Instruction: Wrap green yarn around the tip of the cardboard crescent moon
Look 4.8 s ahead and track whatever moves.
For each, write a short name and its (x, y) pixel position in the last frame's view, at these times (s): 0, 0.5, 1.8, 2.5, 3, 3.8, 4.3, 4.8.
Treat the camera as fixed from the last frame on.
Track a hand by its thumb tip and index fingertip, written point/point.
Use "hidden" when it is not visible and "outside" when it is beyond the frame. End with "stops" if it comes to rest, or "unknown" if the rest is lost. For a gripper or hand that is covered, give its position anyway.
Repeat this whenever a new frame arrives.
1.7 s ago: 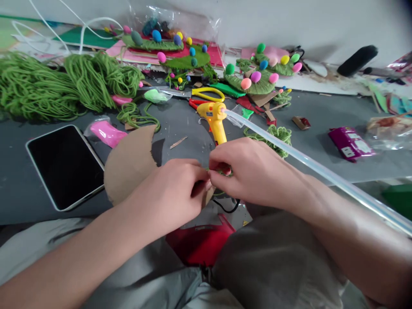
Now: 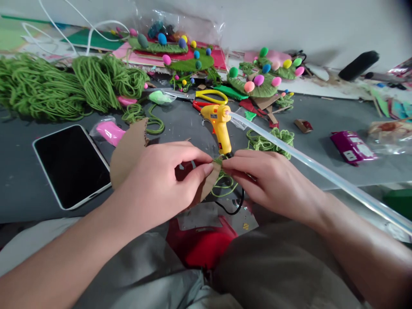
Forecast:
cardboard crescent moon: (131, 161) (144, 167) (152, 145) (131, 148) (140, 140) (132, 146) (127, 132) (148, 136)
left hand: (210, 166)/(212, 167) (215, 186)/(219, 192) (209, 190)/(215, 189) (202, 174)/(207, 170) (206, 172)/(214, 168) (202, 176)/(204, 174) (203, 172)/(209, 163) (206, 183)/(211, 183)
right hand: (235, 170)/(224, 179) (221, 170)/(220, 177) (217, 165)/(217, 170) (220, 167)/(218, 177) (225, 160)/(216, 166) (219, 171)/(214, 178) (225, 158)/(216, 164) (215, 160)/(214, 163)

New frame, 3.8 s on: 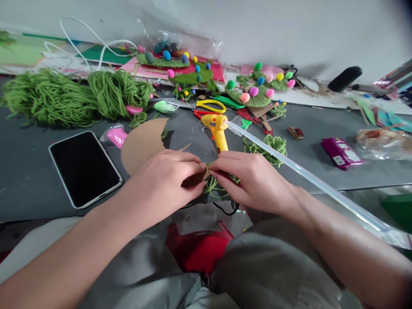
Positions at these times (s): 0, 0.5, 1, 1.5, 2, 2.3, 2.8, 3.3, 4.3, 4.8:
cardboard crescent moon: (142, 150) (140, 139) (155, 142) (128, 138) (151, 136) (153, 145) (131, 139) (156, 144) (147, 139) (164, 150)
left hand: (203, 177)/(204, 176) (203, 174)/(209, 166) (206, 184)/(210, 184) (199, 163)/(204, 155) (204, 181)/(212, 179) (203, 186)/(206, 188) (201, 164)/(206, 155) (205, 187)/(212, 189) (203, 176)/(209, 173) (208, 194)/(213, 195)
right hand: (218, 172)/(213, 180) (223, 162)/(215, 167) (214, 163)/(213, 166) (225, 161)/(210, 161) (221, 158)/(209, 159) (212, 162)/(210, 165) (225, 166)/(212, 166) (220, 160)/(212, 163) (220, 163)/(211, 168) (217, 175)/(213, 179)

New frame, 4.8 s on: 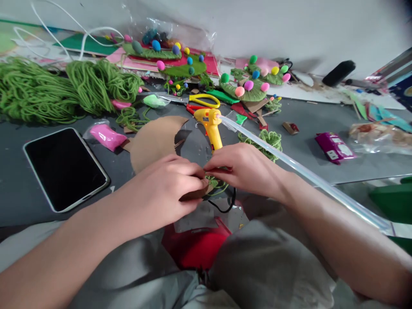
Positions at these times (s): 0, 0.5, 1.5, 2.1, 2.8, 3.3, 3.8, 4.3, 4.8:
cardboard crescent moon: (153, 147) (120, 145) (144, 146) (122, 141) (151, 144) (118, 141) (131, 136) (139, 143) (117, 140)
loose green yarn strand: (218, 185) (206, 179) (214, 183) (211, 176) (215, 181) (204, 175) (214, 174) (210, 175) (211, 178)
left hand: (201, 193)/(207, 194) (193, 169)/(196, 165) (200, 182)/(203, 185) (197, 168)/(200, 164) (201, 188)/(206, 191) (192, 167)/(195, 163) (196, 177)/(202, 173) (197, 184)/(200, 186) (195, 166)/(197, 163)
right hand: (210, 172)/(207, 177) (214, 168)/(209, 176) (207, 165)/(210, 172) (218, 164)/(210, 168) (210, 166)/(209, 172) (210, 166)/(205, 172) (215, 163)/(206, 169) (205, 166)/(207, 172) (217, 164)/(207, 167)

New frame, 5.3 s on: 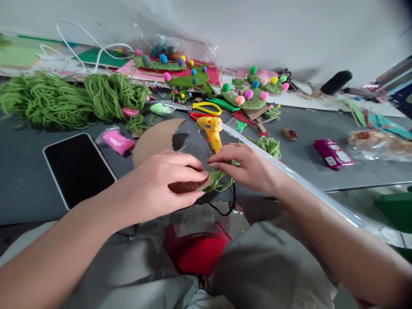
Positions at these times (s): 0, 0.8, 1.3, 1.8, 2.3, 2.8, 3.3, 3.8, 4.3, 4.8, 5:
cardboard crescent moon: (153, 146) (131, 135) (162, 155) (147, 155) (134, 146) (157, 146) (153, 151) (133, 146) (152, 141) (124, 126) (117, 118)
loose green yarn strand: (220, 180) (219, 185) (223, 184) (218, 183) (220, 185) (222, 184) (219, 183) (221, 186) (222, 185) (224, 184) (231, 184)
left hand: (201, 190)/(207, 187) (194, 166)/(197, 158) (206, 195)/(212, 197) (204, 179)/(207, 180) (195, 165)/(194, 163) (205, 181)/(210, 162) (201, 183)/(202, 173) (196, 166)/(195, 153) (202, 172)/(202, 153) (180, 156)/(194, 138) (175, 150)/(185, 129)
right hand: (214, 164)/(207, 169) (216, 165)/(209, 171) (211, 165)/(207, 171) (213, 160)/(202, 162) (220, 168)/(210, 162) (220, 163)/(214, 166) (213, 167)/(211, 171) (217, 169)/(216, 174) (217, 167)/(214, 171) (220, 170)/(219, 172) (227, 169)/(227, 169)

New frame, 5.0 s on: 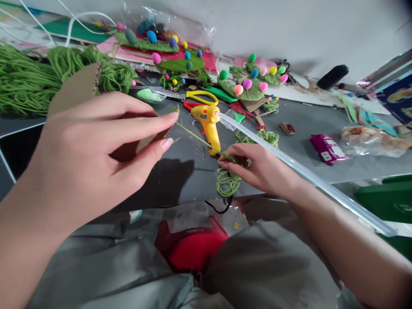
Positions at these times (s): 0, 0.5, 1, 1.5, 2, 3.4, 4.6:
cardboard crescent moon: (77, 94) (114, 129) (132, 140) (132, 140) (133, 141) (136, 138) (154, 137)
loose green yarn strand: (228, 180) (232, 172) (236, 167) (238, 163) (239, 160) (234, 175) (235, 184)
left hand: (163, 142)/(176, 115) (185, 162)/(207, 149) (195, 174)/(212, 164) (194, 174)/(210, 165) (195, 176)/(213, 166) (198, 167)/(211, 143) (169, 167)/(195, 146)
right hand: (224, 164)/(223, 165) (233, 165)/(231, 159) (247, 157)/(238, 150) (250, 145)/(244, 142) (248, 130)/(249, 130) (212, 162)/(214, 171) (204, 158)/(189, 143)

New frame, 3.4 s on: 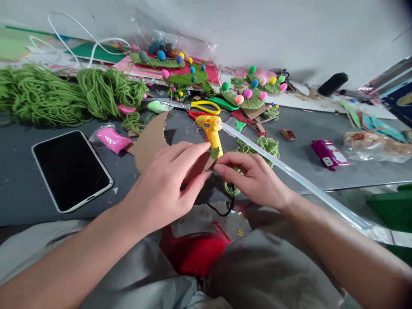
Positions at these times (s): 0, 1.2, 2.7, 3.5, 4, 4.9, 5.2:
cardboard crescent moon: (151, 146) (168, 146) (156, 136) (127, 124) (119, 114) (128, 103) (139, 112)
loose green yarn strand: (235, 179) (235, 186) (234, 179) (227, 193) (230, 195) (230, 191) (233, 183)
left hand: (203, 171)/(214, 150) (179, 171)/(200, 153) (190, 174)/(200, 173) (195, 175)/(203, 171) (186, 138)/(188, 144) (166, 132)/(163, 130) (174, 141)/(170, 137)
right hand: (215, 167)/(217, 175) (208, 163)/(195, 150) (212, 174)/(210, 179) (207, 154)/(213, 168) (211, 145)/(215, 159) (198, 154)/(196, 161) (203, 151)/(200, 157)

